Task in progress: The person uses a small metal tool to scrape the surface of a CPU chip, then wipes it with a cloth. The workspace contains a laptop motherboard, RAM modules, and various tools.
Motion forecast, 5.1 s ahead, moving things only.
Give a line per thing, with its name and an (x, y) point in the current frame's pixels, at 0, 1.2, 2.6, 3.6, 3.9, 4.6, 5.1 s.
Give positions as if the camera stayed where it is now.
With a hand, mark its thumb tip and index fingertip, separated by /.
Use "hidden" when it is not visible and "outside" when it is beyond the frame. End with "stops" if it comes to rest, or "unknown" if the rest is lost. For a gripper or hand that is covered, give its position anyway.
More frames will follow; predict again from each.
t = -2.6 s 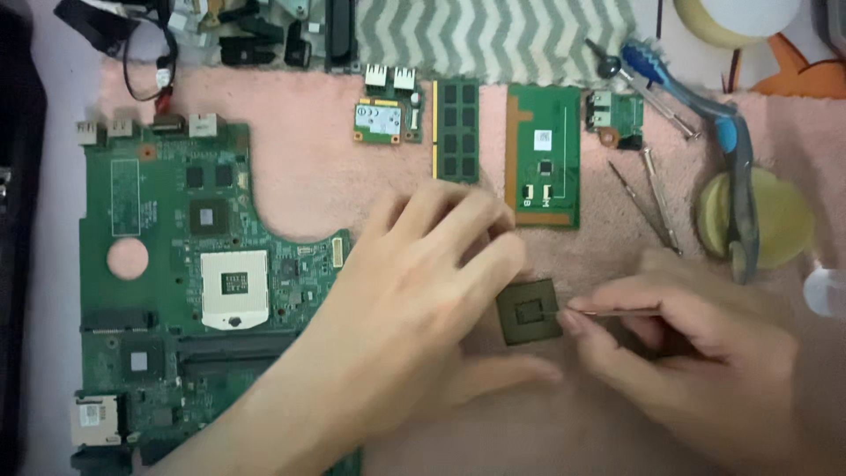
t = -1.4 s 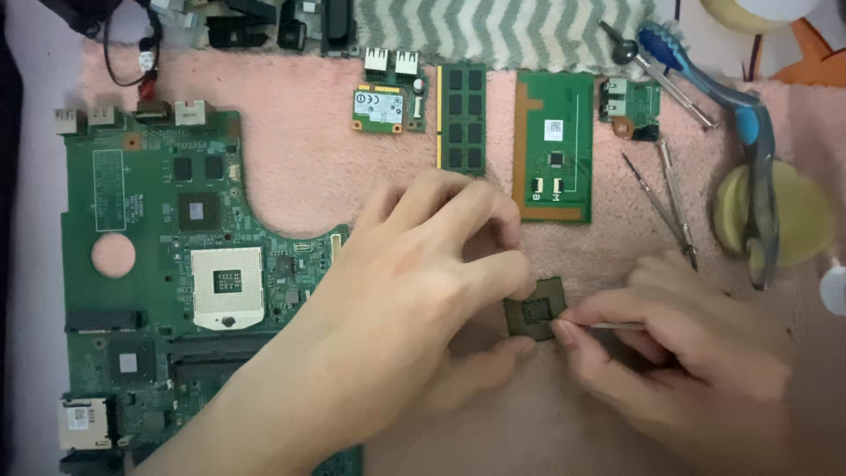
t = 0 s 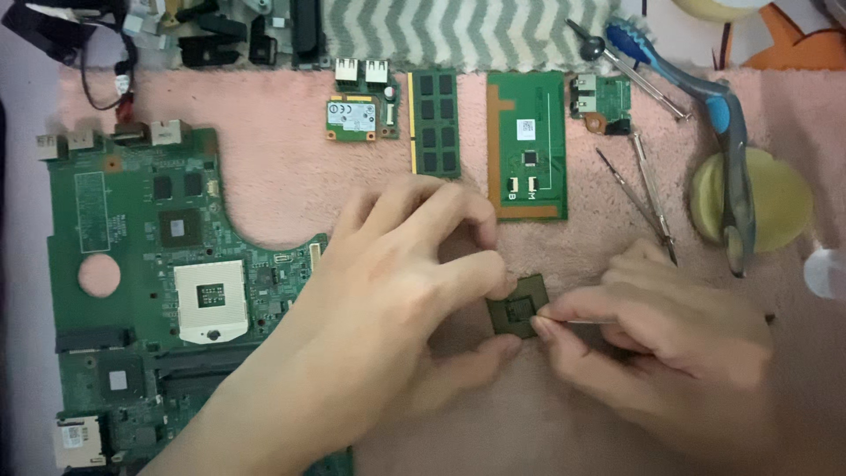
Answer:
thin metal precision screwdriver: (590, 321) (595, 320) (609, 313) (609, 320) stops
right hand: (539, 321)/(559, 352) (535, 326)/(576, 371) (575, 326)/(564, 304) (563, 324)/(574, 325) (562, 330)/(578, 343) (561, 320)/(567, 322) (557, 321)/(567, 325)

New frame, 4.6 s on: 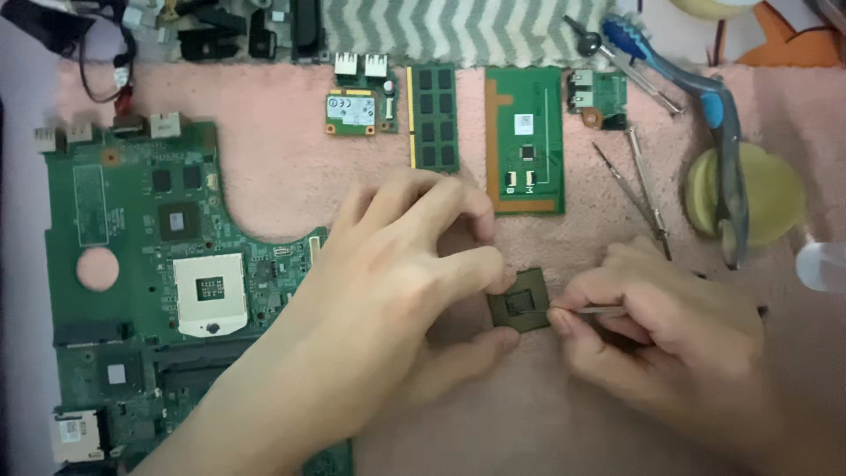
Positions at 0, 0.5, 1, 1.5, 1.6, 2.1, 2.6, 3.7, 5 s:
thin metal precision screwdriver: (601, 311) (601, 311) (604, 310) (617, 306) (618, 306) (604, 305) (614, 303) (591, 293) (592, 300)
right hand: (559, 313)/(564, 315) (555, 314)/(565, 318) (560, 309)/(561, 317) (573, 308)/(639, 350) (578, 315)/(579, 318) (560, 310)/(573, 327) (568, 309)/(568, 306) (557, 309)/(557, 296) (552, 319)/(548, 309)

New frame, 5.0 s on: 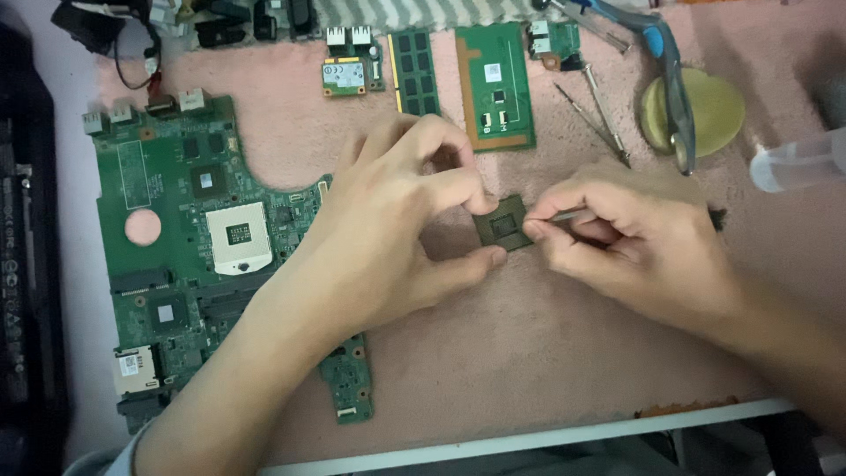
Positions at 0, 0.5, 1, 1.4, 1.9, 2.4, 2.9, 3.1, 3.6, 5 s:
square CPU chip: (504, 225) (505, 225) (503, 225) (502, 227) (502, 229) (503, 225) (503, 226) (504, 227) (508, 229) (566, 230)
thin metal precision screwdriver: (568, 214) (572, 211) (583, 206) (583, 204) (586, 204) (581, 206) (576, 207) (570, 210) (575, 210) (578, 164)
left hand: (497, 259)/(480, 217) (499, 262)/(477, 222) (499, 262)/(480, 220) (501, 262)/(474, 222) (501, 263)/(475, 221) (496, 261)/(480, 222) (498, 260)/(479, 221) (497, 257)/(481, 221) (499, 264)/(480, 224) (527, 206)/(519, 161)
right hand: (537, 237)/(532, 227) (541, 234)/(537, 224) (548, 228)/(552, 221) (547, 220)/(550, 216) (548, 219)/(554, 212) (545, 223)/(545, 209) (537, 224)/(542, 217) (535, 228)/(532, 220) (540, 226)/(539, 217) (579, 279)/(606, 170)

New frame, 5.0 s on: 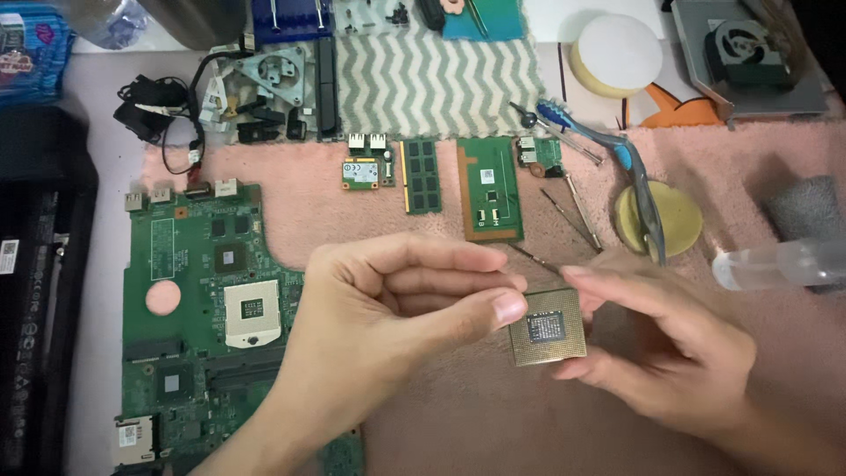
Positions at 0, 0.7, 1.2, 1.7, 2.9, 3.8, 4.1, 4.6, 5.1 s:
square CPU chip: (546, 327) (544, 324) (542, 322) (534, 329) (497, 268) (514, 293) (517, 295) (518, 295) (527, 303)
blue and gray toothbrush: (625, 159) (625, 159) (625, 159) (625, 159) (665, 154) (772, 294) (675, 308) (700, 302) (680, 311)
left hand: (511, 312)/(505, 268) (511, 308)/(511, 261) (510, 308)/(514, 262) (502, 309)/(516, 296) (457, 244)/(517, 216) (476, 273)/(539, 244) (475, 274)/(549, 249) (482, 275)/(551, 245) (493, 273)/(561, 248)
right hand: (560, 369)/(581, 272) (548, 358)/(578, 276) (547, 349)/(576, 274) (545, 372)/(541, 276) (685, 197)/(652, 152) (782, 258)/(706, 236) (619, 347)/(629, 283) (637, 299)/(639, 275) (604, 310)/(621, 294)

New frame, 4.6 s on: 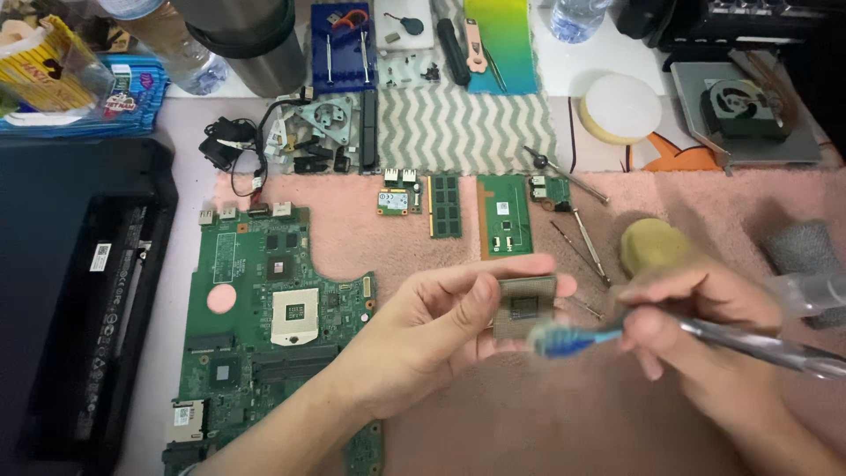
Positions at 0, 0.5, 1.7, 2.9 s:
blue and gray toothbrush: (694, 328) (680, 337) (685, 343) (712, 368)
left hand: (494, 285)/(554, 267) (504, 285)/(563, 270) (520, 321)/(527, 256) (524, 326)/(530, 257)
right hand: (634, 320)/(636, 300) (606, 331)/(621, 317) (594, 315)/(580, 300) (596, 334)/(596, 305)

